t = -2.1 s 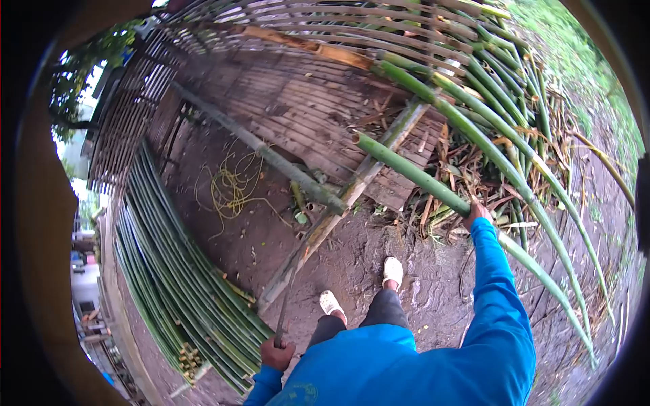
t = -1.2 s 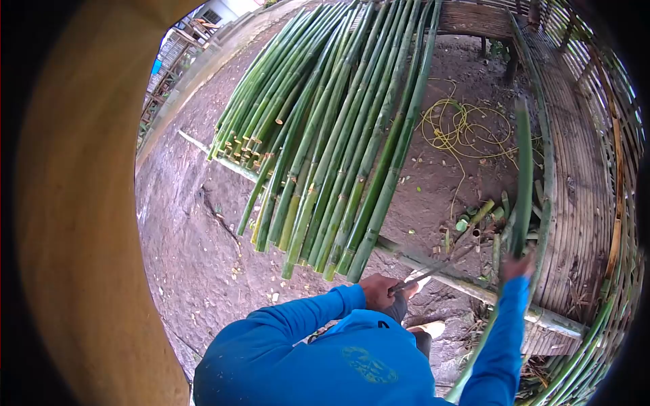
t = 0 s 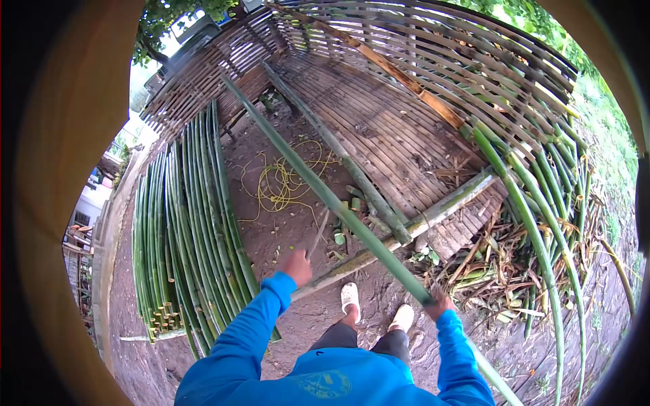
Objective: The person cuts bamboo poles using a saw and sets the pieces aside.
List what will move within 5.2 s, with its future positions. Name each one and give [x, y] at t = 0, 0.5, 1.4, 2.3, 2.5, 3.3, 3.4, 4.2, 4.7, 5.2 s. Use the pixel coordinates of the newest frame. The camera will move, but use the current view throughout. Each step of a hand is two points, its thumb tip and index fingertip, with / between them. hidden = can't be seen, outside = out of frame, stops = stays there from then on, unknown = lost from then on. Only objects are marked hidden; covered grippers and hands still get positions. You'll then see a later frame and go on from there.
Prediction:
metal hacksaw: [318, 233] [336, 244] [301, 262] [367, 266] [378, 259] [389, 269] [388, 272] [401, 297] [371, 318] [355, 330]
long green bamboo pole: [361, 231] [368, 225] [353, 198] [378, 224] [382, 228] [380, 249] [378, 249] [359, 254] [352, 241] [349, 239]
left hand: [310, 266]/[306, 265] [324, 271]/[318, 270] [292, 295]/[283, 293] [327, 304]/[316, 302] [336, 292]/[329, 292] [343, 299]/[340, 301] [342, 302]/[338, 305] [368, 325]/[366, 324] [333, 346]/[334, 343] [317, 356]/[320, 349]
right hand: [429, 308]/[439, 297] [445, 334]/[450, 327] [411, 308]/[422, 300] [417, 289]/[422, 285] [418, 289]/[423, 286] [411, 307]/[415, 304] [409, 310]/[413, 307] [398, 332]/[402, 328] [390, 319]/[391, 314] [387, 320]/[390, 314]

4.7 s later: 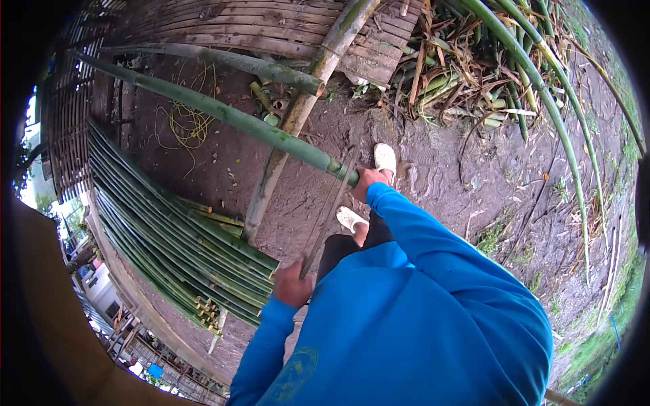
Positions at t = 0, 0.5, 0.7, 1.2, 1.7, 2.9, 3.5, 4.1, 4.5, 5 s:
metal hacksaw: [330, 208] [322, 230] [356, 151] [350, 167] [354, 152] [333, 200] [332, 202] [342, 171] [348, 159] [341, 168]
long green bamboo pole: [259, 129] [263, 122] [266, 121] [257, 120] [259, 126] [265, 118] [266, 115] [257, 117] [254, 125] [251, 129]
left hand: [308, 269]/[307, 263] [303, 285]/[301, 275] [327, 220]/[326, 214] [322, 222]/[323, 212] [332, 203]/[331, 197] [314, 247]/[312, 241] [313, 244]/[310, 239] [320, 219]/[320, 216] [321, 225]/[320, 220] [320, 224]/[320, 221]
right hand: [359, 187]/[358, 179] [357, 189]/[357, 178] [356, 186]/[359, 174] [357, 190]/[361, 179] [348, 193]/[353, 180] [346, 196]/[353, 185] [351, 196]/[357, 184] [349, 193]/[356, 181] [352, 196]/[357, 181] [356, 193]/[361, 179]

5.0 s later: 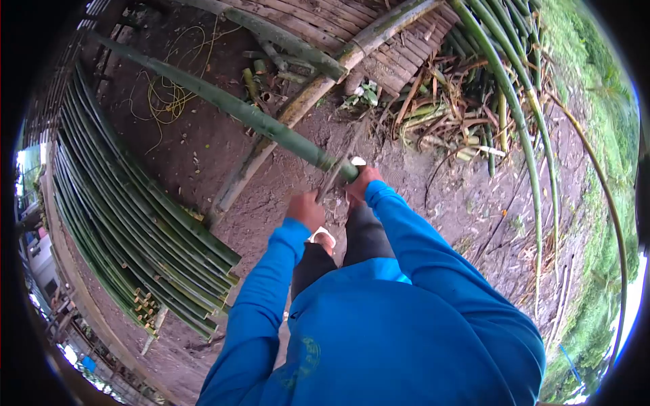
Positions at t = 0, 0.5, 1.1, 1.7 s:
metal hacksaw: [343, 157] [279, 282] [217, 266] [170, 186]
long green bamboo pole: [239, 110] [196, 84] stops
slender green bamboo length: hidden [364, 142] [274, 101] [305, 52]
left hand: [310, 213]/[310, 210] [266, 320]/[265, 317] [245, 333]/[242, 338] [185, 257]/[180, 266]
right hand: [348, 189]/[352, 177] [327, 120]/[335, 101] [396, 217]/[391, 208] [390, 174]/[394, 157]

